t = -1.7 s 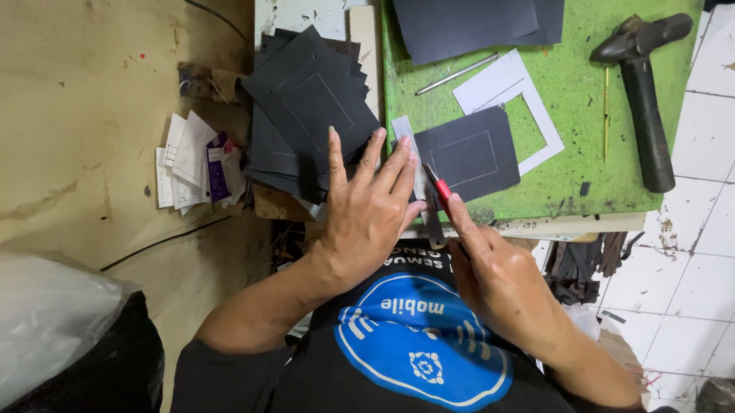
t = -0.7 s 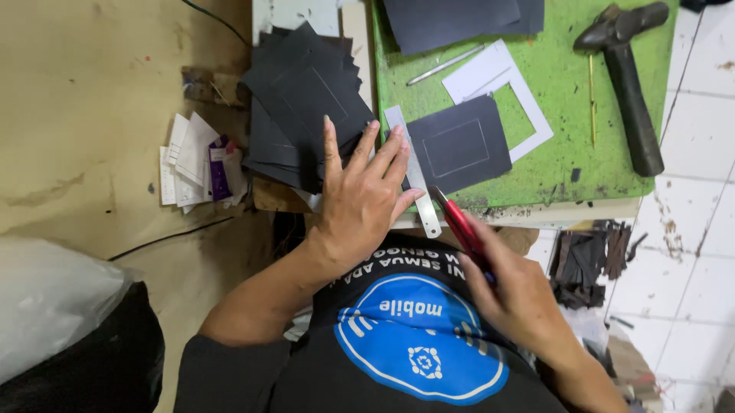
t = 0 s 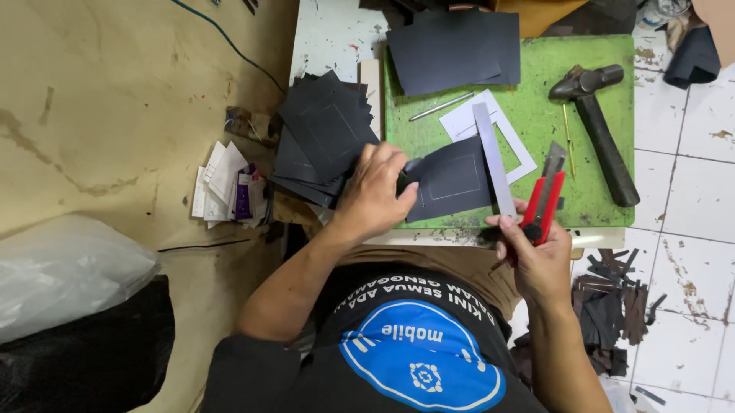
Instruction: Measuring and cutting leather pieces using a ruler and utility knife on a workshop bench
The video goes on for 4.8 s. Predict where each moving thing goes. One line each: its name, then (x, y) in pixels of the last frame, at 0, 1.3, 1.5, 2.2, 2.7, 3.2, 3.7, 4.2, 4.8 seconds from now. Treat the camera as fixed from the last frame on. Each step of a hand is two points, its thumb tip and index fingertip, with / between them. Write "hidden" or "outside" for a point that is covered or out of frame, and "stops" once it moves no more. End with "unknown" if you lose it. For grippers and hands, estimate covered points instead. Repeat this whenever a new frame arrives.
red utility knife: (544, 197) (537, 208) (533, 214) (458, 229) stops
steel ruler: (495, 164) (488, 180) (491, 179) (412, 198) stops
dark leather piece with marked rectangle: (449, 180) (427, 195) (426, 190) (429, 173) stops
left hand: (416, 189)/(405, 175) (437, 152)/(440, 146) (407, 153)/(414, 132) (419, 208)/(401, 171) stops
right hand: (502, 217)/(509, 202) (496, 228)/(500, 217) (491, 233)/(497, 221) (428, 250)/(431, 243) (428, 249)/(432, 239) stops

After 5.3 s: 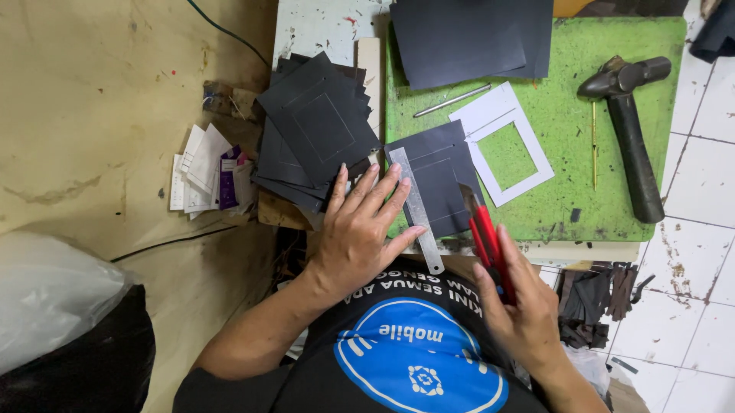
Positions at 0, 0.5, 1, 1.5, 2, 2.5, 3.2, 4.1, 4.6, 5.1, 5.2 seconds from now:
red utility knife: (485, 235) (443, 213) (434, 206) (433, 200) (447, 209) (437, 205) (436, 210) (457, 257) (554, 230) (567, 239) (568, 239)
steel ruler: (417, 210) (415, 208) (414, 207) (415, 208) (416, 208) (416, 208) (416, 208) (416, 210) (505, 184) (529, 207) (528, 207)
dark leather piece with marked rectangle: (434, 181) (434, 181) (434, 181) (434, 181) (434, 181) (434, 181) (434, 181) (434, 181) (436, 185) (476, 228) (472, 229)
left hand: (424, 229)/(409, 182) (424, 227)/(409, 180) (423, 227)/(410, 179) (421, 228)/(412, 180) (425, 228)/(411, 182) (425, 226)/(411, 181) (422, 227)/(412, 182) (427, 226)/(412, 183) (420, 198)/(382, 149) (439, 226)/(448, 210) (437, 227)/(449, 213)
right hand: (475, 275)/(503, 229) (443, 260)/(458, 217) (437, 254)/(446, 211) (446, 255)/(446, 206) (448, 257)/(458, 213) (441, 253)/(449, 211) (446, 265)/(446, 216) (465, 300)/(468, 249) (504, 244)/(521, 228) (521, 252)/(530, 241) (523, 253)/(530, 241)

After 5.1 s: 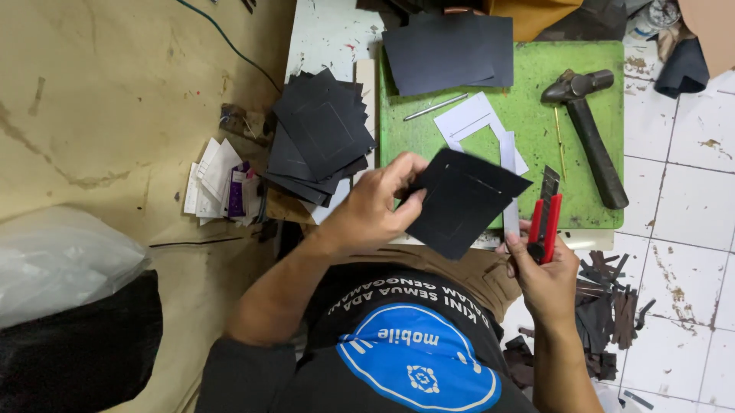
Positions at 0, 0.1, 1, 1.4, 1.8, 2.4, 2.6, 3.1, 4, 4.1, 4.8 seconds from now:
red utility knife: (546, 218) (546, 218) (491, 236) (447, 232) (448, 229) (447, 230) (448, 229) (455, 233) (433, 197) (433, 196) (428, 190)
steel ruler: (510, 192) (509, 192) (455, 202) (411, 201) stops
dark leather piece with marked rectangle: (462, 202) (458, 202) (444, 181) stops
left hand: (429, 197)/(435, 180) (426, 194)/(436, 182) (410, 191)/(409, 163) (416, 212)/(404, 173) stops
right hand: (506, 233)/(514, 224) (508, 233)/(514, 224) (460, 255)/(463, 237) (421, 253)/(425, 233) (422, 250)/(425, 231) (423, 249)/(426, 231) (423, 250)/(426, 230) (428, 254)/(436, 226) (433, 239)/(443, 198) (432, 239)/(443, 198) (437, 241)/(437, 191)

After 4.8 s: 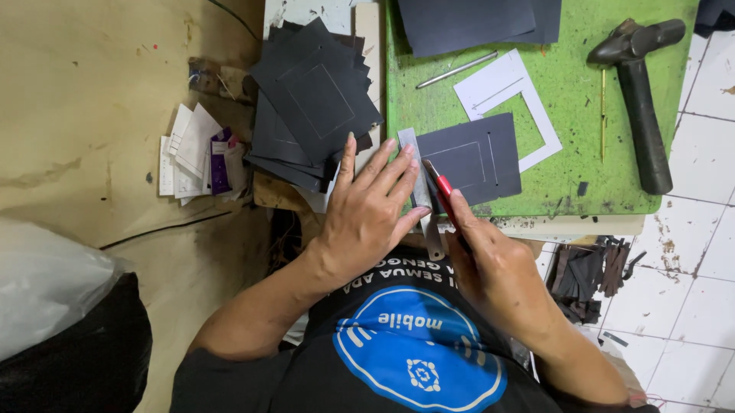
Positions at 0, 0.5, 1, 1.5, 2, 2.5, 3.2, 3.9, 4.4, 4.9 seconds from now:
red utility knife: (443, 188) (448, 214) (450, 225) (486, 227) (585, 217) (558, 221) (556, 216) (555, 215) (498, 229) (457, 228)
steel ruler: (421, 193) (422, 194) (421, 197) (423, 203) (534, 178) (528, 186) (512, 181) (512, 175) (456, 188) (415, 196)
dark leather piece with marked rectangle: (462, 165) (462, 165) (462, 165) (462, 165) (461, 171) (458, 185) (443, 176) (441, 174) (440, 172) (443, 165)
left hand: (429, 208)/(418, 163) (431, 209)/(418, 163) (429, 210)/(418, 166) (432, 213)/(414, 170) (422, 194)/(397, 179) (422, 179)/(431, 162) (425, 149)/(428, 137) (432, 143)/(444, 117) (425, 189)/(412, 144) (420, 207)/(406, 151)
right hand: (451, 246)/(455, 191) (456, 272)/(462, 220) (458, 280)/(463, 230) (450, 251)/(467, 239) (534, 227)/(548, 225) (516, 235)/(532, 230) (507, 233)/(515, 219) (503, 233)/(518, 212) (465, 246)/(474, 222) (423, 244)/(431, 221)

